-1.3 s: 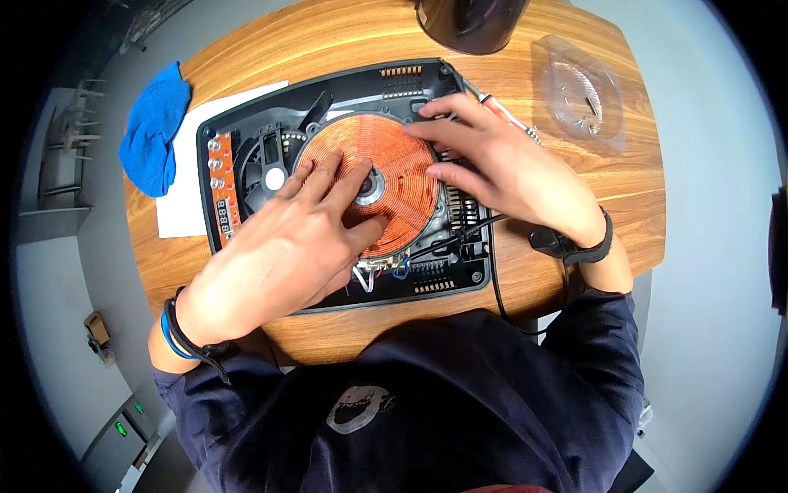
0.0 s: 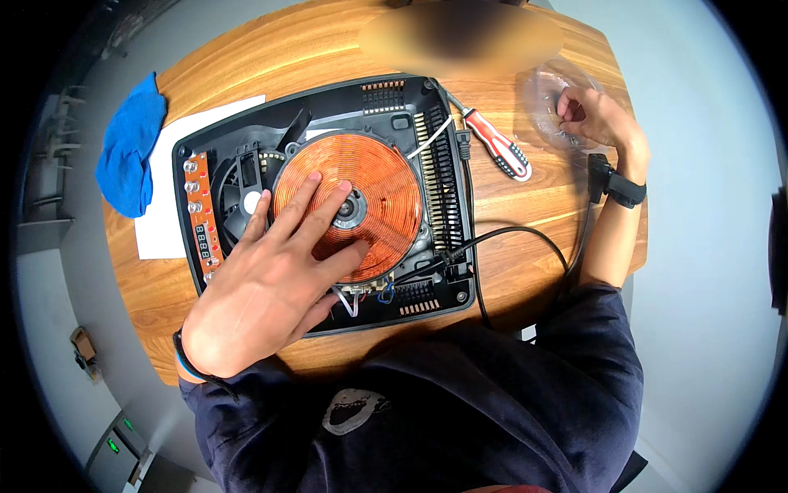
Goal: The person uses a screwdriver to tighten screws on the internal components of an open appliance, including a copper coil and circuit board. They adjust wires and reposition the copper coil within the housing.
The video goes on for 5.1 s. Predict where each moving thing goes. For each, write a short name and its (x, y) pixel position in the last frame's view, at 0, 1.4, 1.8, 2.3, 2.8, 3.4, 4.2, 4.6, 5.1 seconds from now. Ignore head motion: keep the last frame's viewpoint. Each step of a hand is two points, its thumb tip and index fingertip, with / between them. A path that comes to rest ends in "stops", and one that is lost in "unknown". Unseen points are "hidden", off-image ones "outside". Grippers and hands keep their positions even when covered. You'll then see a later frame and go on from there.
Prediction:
red and white flag-pattern screwdriver: (483, 129) (483, 129) (483, 129) (483, 129) (483, 129) (483, 129) (525, 90) (469, 180) (465, 181)
small silver screw: hidden hidden (561, 109) (489, 174) (471, 167) (362, 224) (326, 197) (336, 193) (334, 195)
left hand: (320, 298)/(359, 246) (320, 297)/(357, 245) (322, 288)/(359, 244) (320, 278)/(355, 242) (333, 272)/(351, 241) (344, 240)/(343, 218) (311, 213)/(307, 195) (319, 207)/(315, 188) (320, 212)/(316, 191)
right hand: (566, 125)/(568, 116) (560, 107)/(562, 103) (560, 111)/(563, 106) (498, 176)/(494, 165) (483, 168)/(478, 156) (382, 244)/(374, 226) (520, 104)/(537, 99) (458, 210)/(469, 171) (451, 213)/(461, 173)

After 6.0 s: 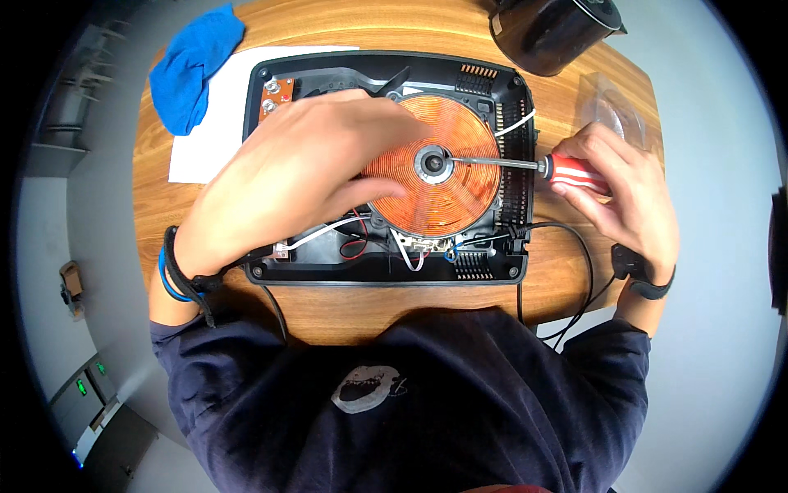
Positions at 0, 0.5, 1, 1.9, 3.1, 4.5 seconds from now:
red and white flag-pattern screwdriver: (558, 169) (586, 202) (579, 202) (553, 203) (542, 190) (550, 205)
small silver screw: (448, 158) (501, 202) (500, 203) (497, 201) stops
left hand: (390, 190)/(425, 127) (364, 227)/(435, 187) (364, 221)/(426, 183) (362, 219)/(424, 184) (355, 273)/(404, 222) (341, 247)/(396, 221)
right hand: (557, 188)/(569, 158) (597, 219)/(603, 191) (591, 217)/(596, 194) (586, 236)/(584, 206) (572, 216)/(605, 154) (583, 237)/(600, 179)

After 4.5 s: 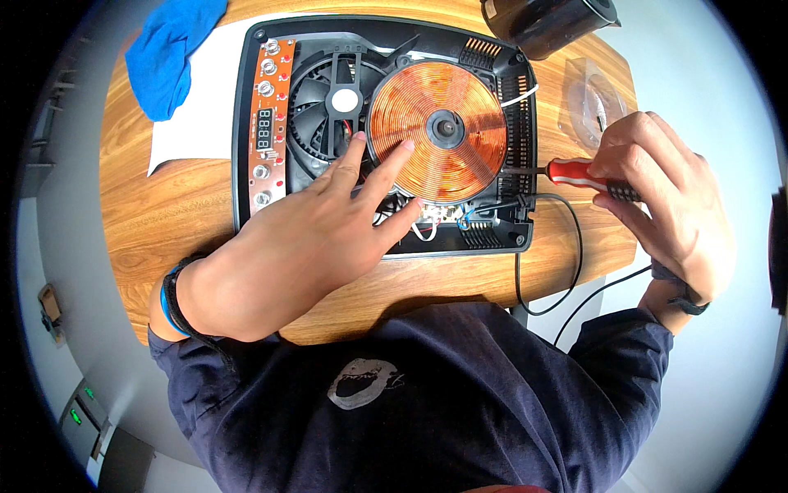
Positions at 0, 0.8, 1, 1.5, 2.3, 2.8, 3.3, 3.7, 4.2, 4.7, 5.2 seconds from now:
red and white flag-pattern screwdriver: (566, 171) (566, 167) (568, 168) (570, 164) (566, 173) (568, 171) (569, 168) (602, 143) (571, 127) (533, 118) (530, 114)
left hand: (345, 227)/(403, 196) (318, 234)/(384, 176) (318, 232)/(386, 176) (319, 229)/(387, 175) (319, 230)/(388, 175) (317, 227)/(386, 174) (317, 224)/(383, 174) (317, 224)/(379, 172) (333, 213)/(383, 155) (352, 191)/(417, 122) (350, 203)/(399, 142)
right hand: (592, 203)/(608, 148) (589, 199)/(608, 145) (598, 190)/(616, 141) (600, 180)/(617, 142) (582, 207)/(606, 143) (588, 204)/(606, 145) (604, 197)/(608, 169) (636, 176)/(649, 154) (586, 158)/(586, 148) (541, 156)/(542, 138) (538, 163)/(538, 132)

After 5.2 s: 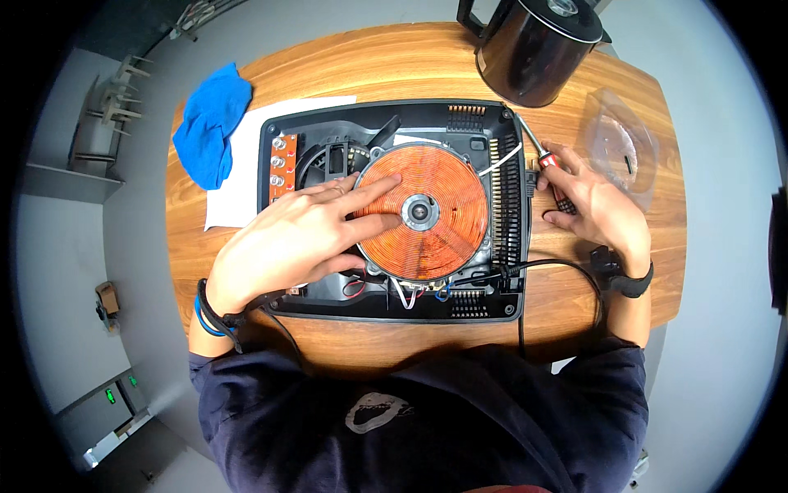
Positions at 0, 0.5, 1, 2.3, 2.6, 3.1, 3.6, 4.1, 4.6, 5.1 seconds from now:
left hand: (354, 272)/(393, 220) (347, 270)/(392, 213) (346, 275)/(382, 214) (341, 275)/(377, 217) (341, 276)/(377, 218) (339, 282)/(378, 219) (341, 284)/(378, 219) (344, 281)/(379, 217) (341, 277)/(372, 223) (337, 273)/(364, 225)
right hand: (554, 219)/(549, 187) (549, 221)/(548, 188) (553, 221)/(553, 190) (603, 169)/(604, 159) (603, 172)/(603, 164) (603, 174)/(608, 164) (603, 173)/(611, 165) (610, 179)/(610, 173) (619, 178)/(623, 173) (612, 185)/(615, 181)

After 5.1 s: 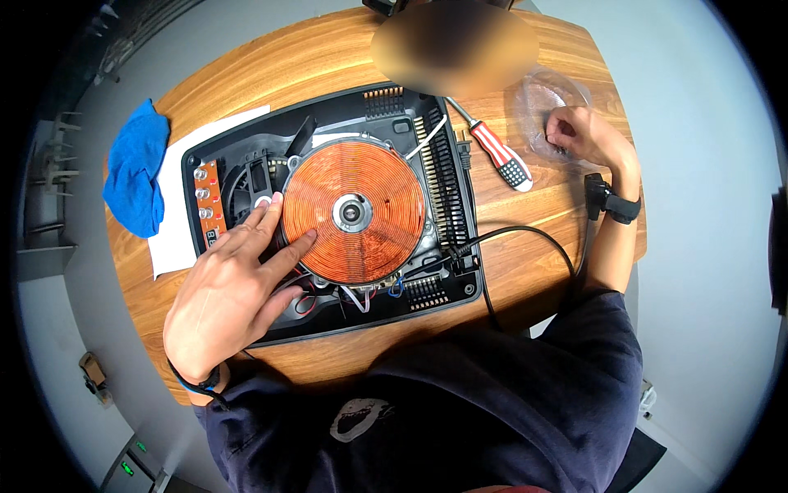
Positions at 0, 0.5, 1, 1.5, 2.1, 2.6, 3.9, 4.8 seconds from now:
small silver screw: hidden hidden hidden hidden (543, 148) (492, 167) hidden hidden
left hand: (286, 293)/(300, 238) (296, 292)/(312, 228) (298, 284)/(316, 216) (305, 270)/(320, 194) (315, 234)/(333, 159) (304, 258)/(314, 229) (329, 289)/(326, 232) (326, 288)/(332, 190)
right hand: (552, 138)/(555, 134) (550, 129)/(557, 126) (552, 121)/(555, 118) (558, 115)/(560, 112) (548, 157)/(547, 138) (496, 172)/(496, 156) (382, 162)/(383, 144) (378, 151)/(382, 139)

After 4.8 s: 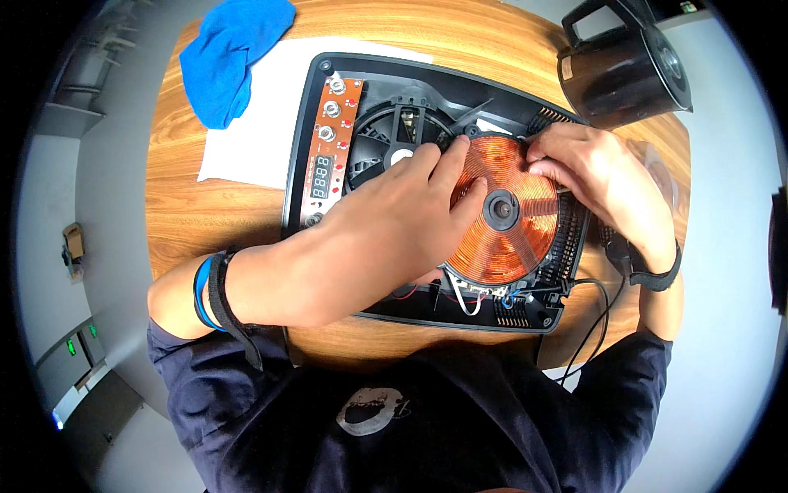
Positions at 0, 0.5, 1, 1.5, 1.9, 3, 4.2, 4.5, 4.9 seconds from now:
red and white flag-pattern screwdriver: (600, 193) (600, 193) (600, 193) (600, 193) (608, 186) (551, 233) (548, 228) (561, 222) (581, 179)
small silver screw: hidden (540, 160) (522, 232) (446, 207) (399, 193) (431, 207) (440, 204) (457, 180) (483, 122)
left hand: (417, 269)/(481, 181) (450, 255)/(479, 178) (496, 248)/(495, 224) (427, 216)/(430, 198) (383, 196)/(397, 182) (402, 204)/(409, 192) (411, 208)/(410, 193) (408, 211)/(411, 183) (382, 254)/(445, 212)
right hand: (537, 168)/(540, 157) (547, 171)/(544, 153) (532, 251)/(549, 231) (619, 178)/(630, 173) (611, 204)/(619, 176) (533, 251)/(540, 210) (539, 244)/(548, 210) (549, 238)/(558, 203) (581, 196)/(590, 163)

